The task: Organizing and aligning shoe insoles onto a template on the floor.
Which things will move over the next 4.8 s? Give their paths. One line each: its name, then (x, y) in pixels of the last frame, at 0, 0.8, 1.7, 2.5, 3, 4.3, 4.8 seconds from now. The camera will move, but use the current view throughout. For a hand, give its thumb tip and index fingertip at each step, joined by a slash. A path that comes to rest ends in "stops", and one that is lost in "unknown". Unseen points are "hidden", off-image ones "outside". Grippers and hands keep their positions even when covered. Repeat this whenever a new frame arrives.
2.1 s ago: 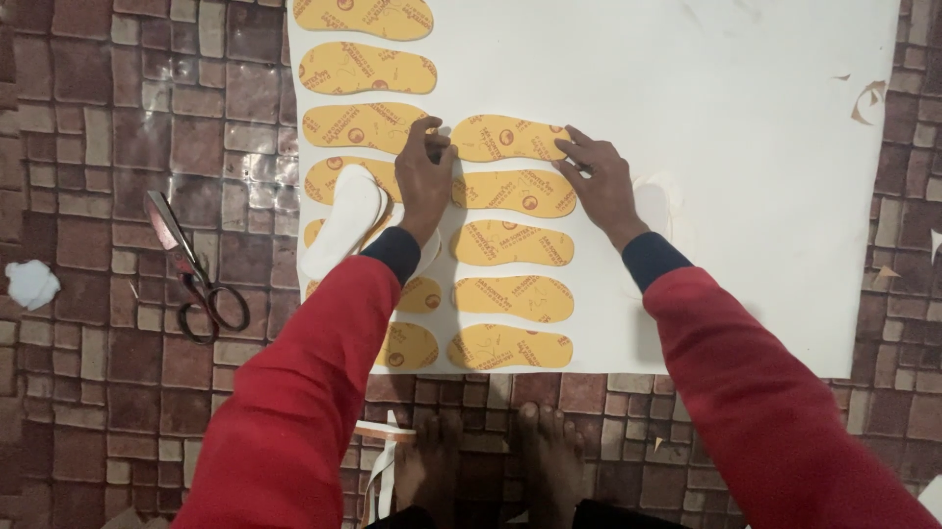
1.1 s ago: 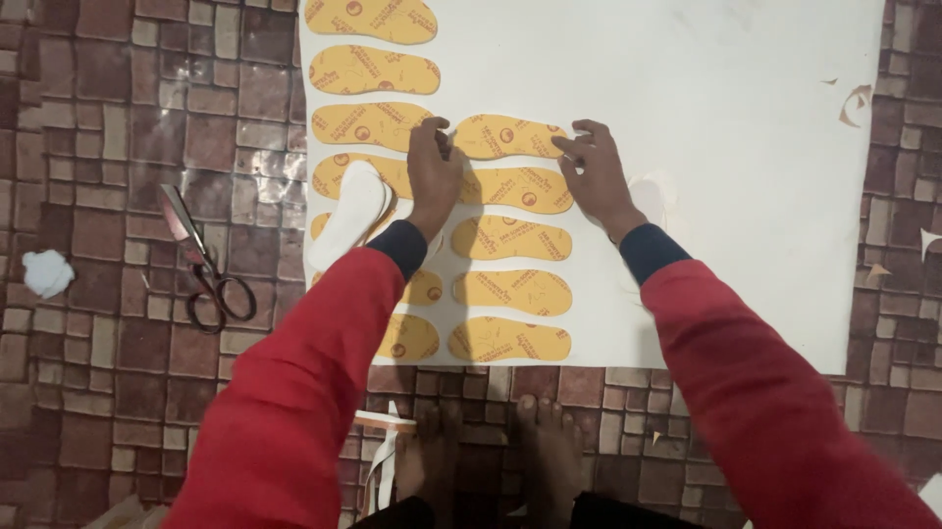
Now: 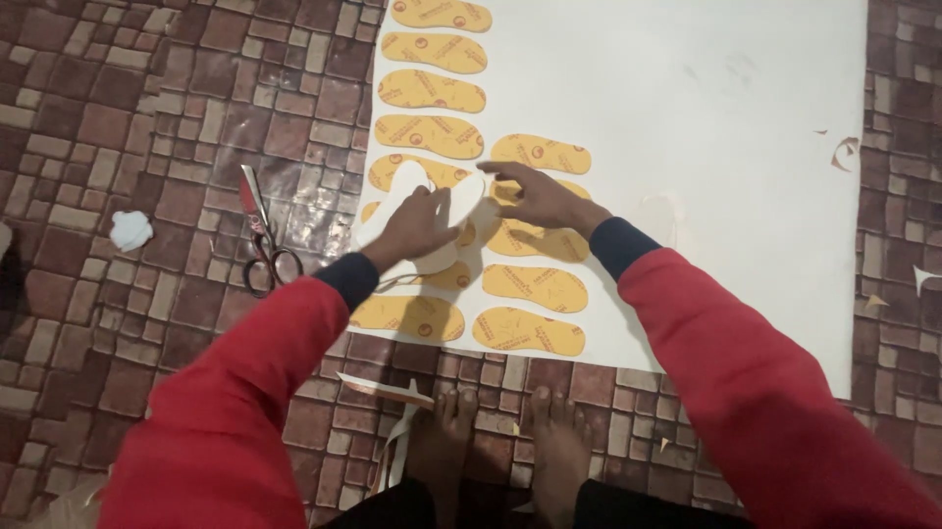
yellow insole with white back: (453, 203) (514, 155) (459, 303) stops
yellow insole with white back: hidden hidden (449, 225) (472, 235) (518, 156) (460, 284) (459, 288)
yellow printed insole: hidden hidden hidden hidden hidden (433, 241) (452, 232)
left hand: (461, 227)/(448, 196) (469, 161)/(457, 143) (438, 278)/(426, 222) (433, 270)/(437, 217) (477, 172)/(470, 149) (443, 258)/(422, 217) (473, 256)/(455, 226)
right hand: (494, 215)/(479, 167) (548, 183)/(552, 139) (477, 247)/(465, 233) (493, 238)/(478, 212) (559, 134)/(551, 135) (500, 258)/(477, 261) (461, 241)/(454, 202)

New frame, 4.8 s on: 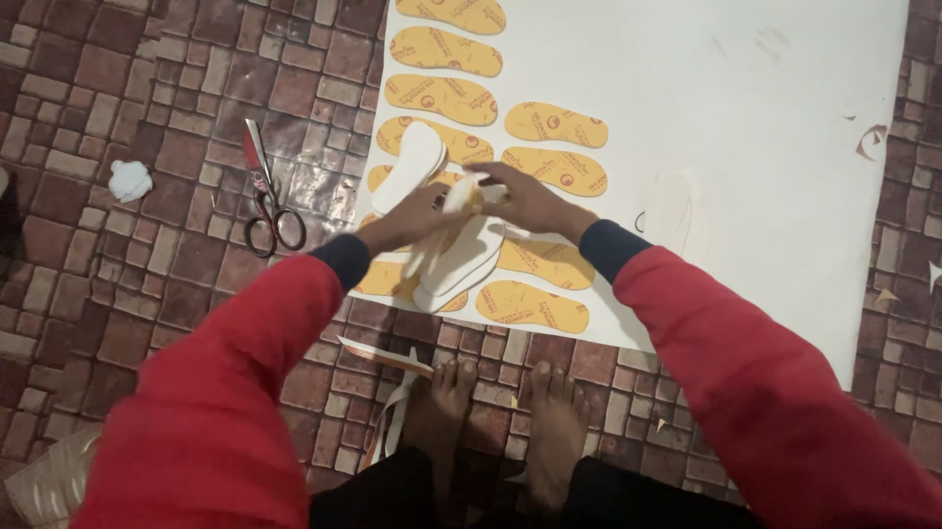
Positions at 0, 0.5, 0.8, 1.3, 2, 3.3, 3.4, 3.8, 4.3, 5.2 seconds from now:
yellow printed insole: (462, 198) (496, 169) (522, 148) (568, 85) stops
stack of white-backed insoles: (671, 212) (671, 212) (671, 212) (671, 212) (671, 212) (671, 212) (671, 212) (671, 212) (671, 212) (697, 211)
left hand: (483, 223)/(465, 193) (460, 198)/(423, 195) (487, 157)/(484, 145) (526, 79)/(520, 66) (522, 75)/(517, 65) (479, 155)/(476, 141) (484, 184)/(482, 166) (494, 261)/(492, 203) (533, 245)/(531, 207) (645, 196)/(648, 180)
right hand: (471, 207)/(467, 167) (527, 144)/(530, 123) (568, 124)/(565, 108) (616, 104)/(612, 80) (609, 100)/(610, 78) (596, 112)/(583, 94) (581, 123)/(570, 104) (535, 180)/(526, 164) (599, 211)/(594, 188) (669, 187)/(680, 181)

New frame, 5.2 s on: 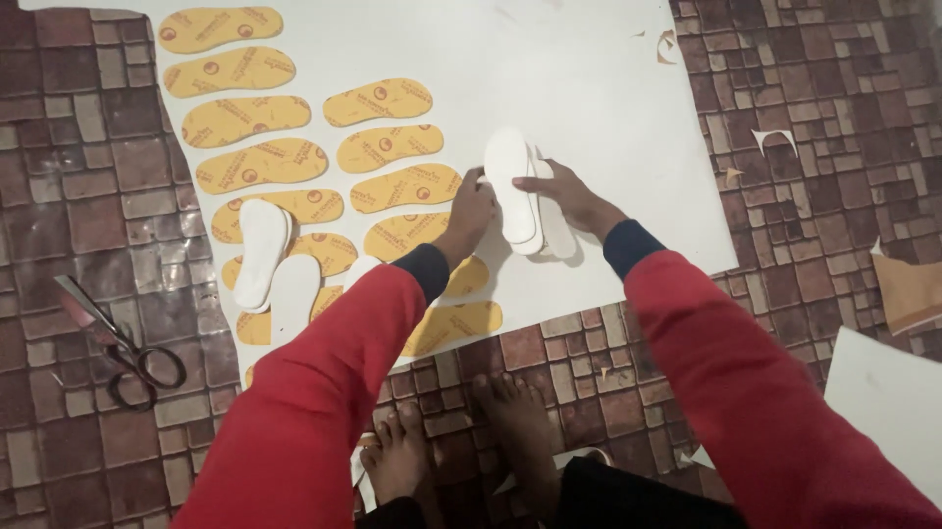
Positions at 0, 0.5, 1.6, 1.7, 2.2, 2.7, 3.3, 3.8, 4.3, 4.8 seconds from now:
stack of white-backed insoles: (525, 194) (529, 150) (488, 158) (491, 178) (524, 249) stops
yellow printed insole: hidden hidden (537, 141) (538, 143) (527, 165) (507, 141) (471, 196) (415, 203) (390, 146) (365, 75)
yellow printed insole: hidden hidden hidden hidden hidden (474, 179) (416, 227) (389, 271) stops
left hand: (489, 187)/(488, 169) (537, 162)/(500, 110) (508, 177)/(464, 137) (517, 198)/(483, 168) (507, 234)/(483, 224) (445, 163)/(434, 149) (392, 189)/(392, 179) (380, 215)/(363, 207) (347, 157)/(329, 149) (321, 98)/(309, 86)
right hand: (493, 181)/(510, 163) (535, 135)/(499, 136) (535, 132)/(517, 131) (536, 136)/(525, 133) (518, 155)/(515, 156) (521, 108)/(484, 124) (459, 198)/(458, 178) (424, 194)/(421, 178) (432, 157)/(428, 118) (404, 86)/(399, 59)

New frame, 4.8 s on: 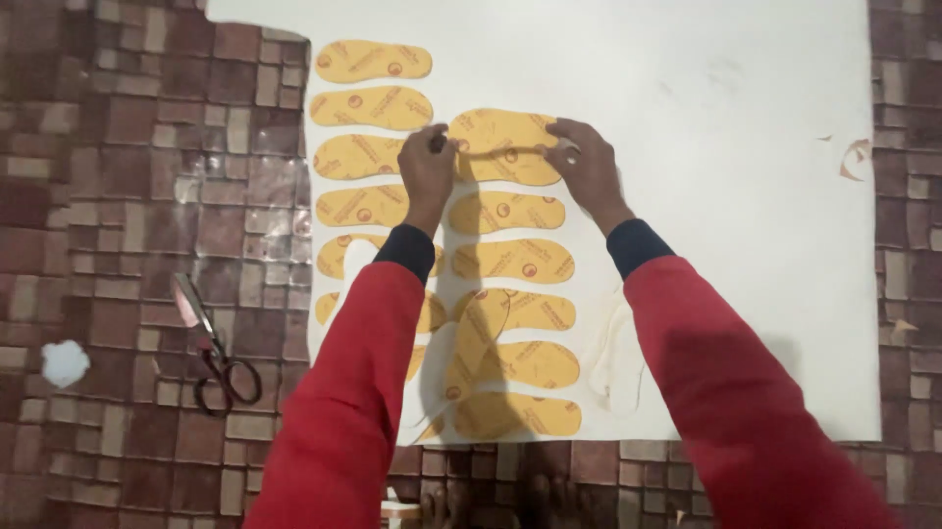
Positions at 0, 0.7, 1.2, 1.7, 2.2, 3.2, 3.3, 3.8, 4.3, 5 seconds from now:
yellow printed insole: (505, 129) (504, 112) stops
yellow printed insole: (475, 338) (475, 338) (475, 338) (475, 338) (475, 338) (475, 338) (478, 331) (510, 229) (497, 123) (494, 70)
left hand: (454, 143)/(445, 128) (456, 116)/(449, 107) (456, 112)/(450, 100) (457, 112)/(450, 99) (456, 111)/(449, 98) (438, 208)/(443, 194) (456, 220)/(456, 209) (486, 277)/(490, 262) (450, 127)/(433, 127) (442, 78)/(435, 62)
right hand: (543, 153)/(547, 124) (544, 118)/(543, 97) (543, 117)/(542, 98) (542, 115)/(545, 96) (542, 116)/(544, 99) (483, 299)/(472, 271) (487, 298)/(482, 281) (541, 210)/(540, 194) (540, 131)/(546, 111) (536, 84)/(536, 65)

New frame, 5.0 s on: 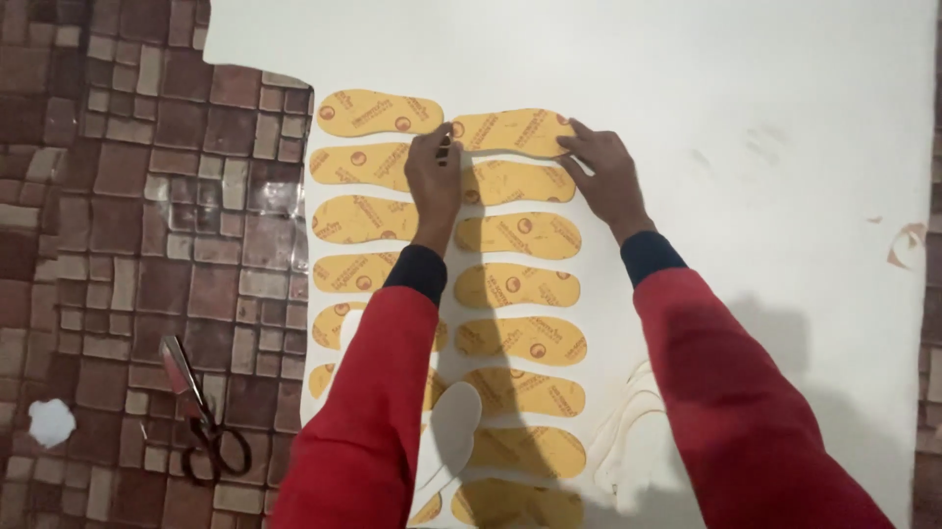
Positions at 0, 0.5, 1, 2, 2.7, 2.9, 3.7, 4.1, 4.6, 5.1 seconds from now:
stack of white-backed insoles: (630, 433) (630, 433) (630, 433) (630, 433) (630, 433) (630, 433) (630, 433) (643, 421) (670, 456) (621, 444)
left hand: (455, 144)/(448, 126) (463, 136)/(459, 116) (466, 136)/(460, 116) (464, 133)/(460, 113) (463, 134)/(456, 118) (498, 184)/(494, 178) (590, 395)/(584, 374) (637, 432)/(616, 400) (682, 439)/(644, 405) (631, 434)/(596, 415)
right hand: (557, 156)/(558, 137) (567, 144)/(564, 126) (567, 144)/(564, 126) (568, 140)/(567, 124) (594, 142)/(583, 137) (586, 156)/(578, 155) (638, 394)/(657, 362) (641, 429)/(680, 397) (706, 498)/(704, 441) (663, 433)/(659, 415)

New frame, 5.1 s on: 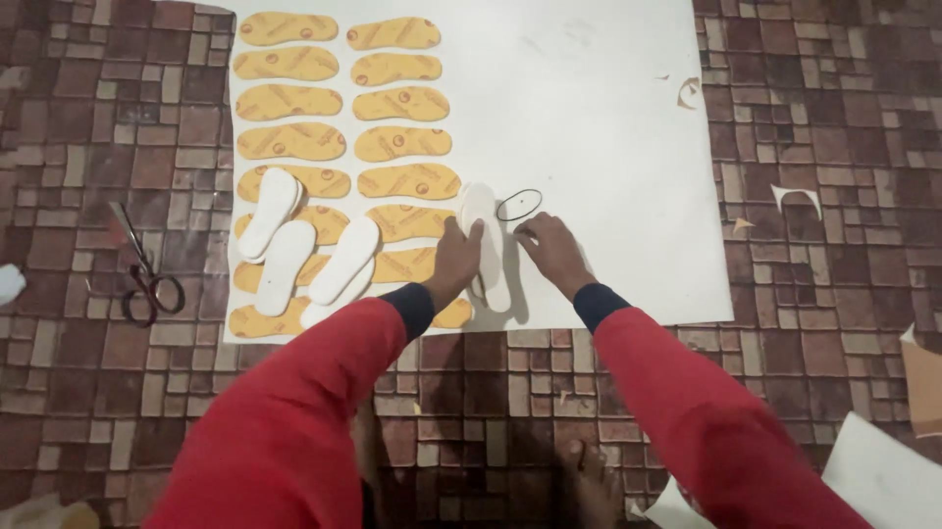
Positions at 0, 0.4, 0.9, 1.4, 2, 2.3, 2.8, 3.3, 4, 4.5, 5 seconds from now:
yellow insole with white back: (343, 294) (343, 294) (343, 294) (343, 294) (343, 294) (343, 294) (343, 294) (365, 278) hidden hidden hidden
yellow insole with white back: (344, 260) (344, 260) (344, 260) (344, 260) (344, 260) (344, 260) (344, 260) (352, 259) (351, 262) (314, 264) (342, 252)
stack of white-backed insoles: (483, 244) (487, 254) (478, 264) (457, 261) (381, 287) (419, 268) (453, 267) (503, 240) (511, 236) (471, 231) (395, 233)
black elastic band: (518, 206) (521, 208) (607, 176) (533, 217) (398, 378) stops
left hand: (480, 218)/(463, 226) (486, 229)/(466, 237) (478, 240)/(457, 246) (450, 240)/(430, 245) (366, 268)/(338, 268) (398, 252)/(398, 256) (449, 277)/(445, 283) (366, 295)/(337, 266) (373, 288)/(331, 268) (333, 292)/(293, 270) (361, 285)/(327, 268)
right hand: (517, 235)/(516, 228) (518, 228)/(520, 221) (607, 189)/(610, 183) (540, 231)/(539, 223) (406, 294)/(403, 297) (409, 320)/(418, 243) (439, 291)/(445, 233) (490, 269)/(508, 213) (504, 249)/(514, 203) (462, 256)/(470, 205) (361, 252)/(379, 208)

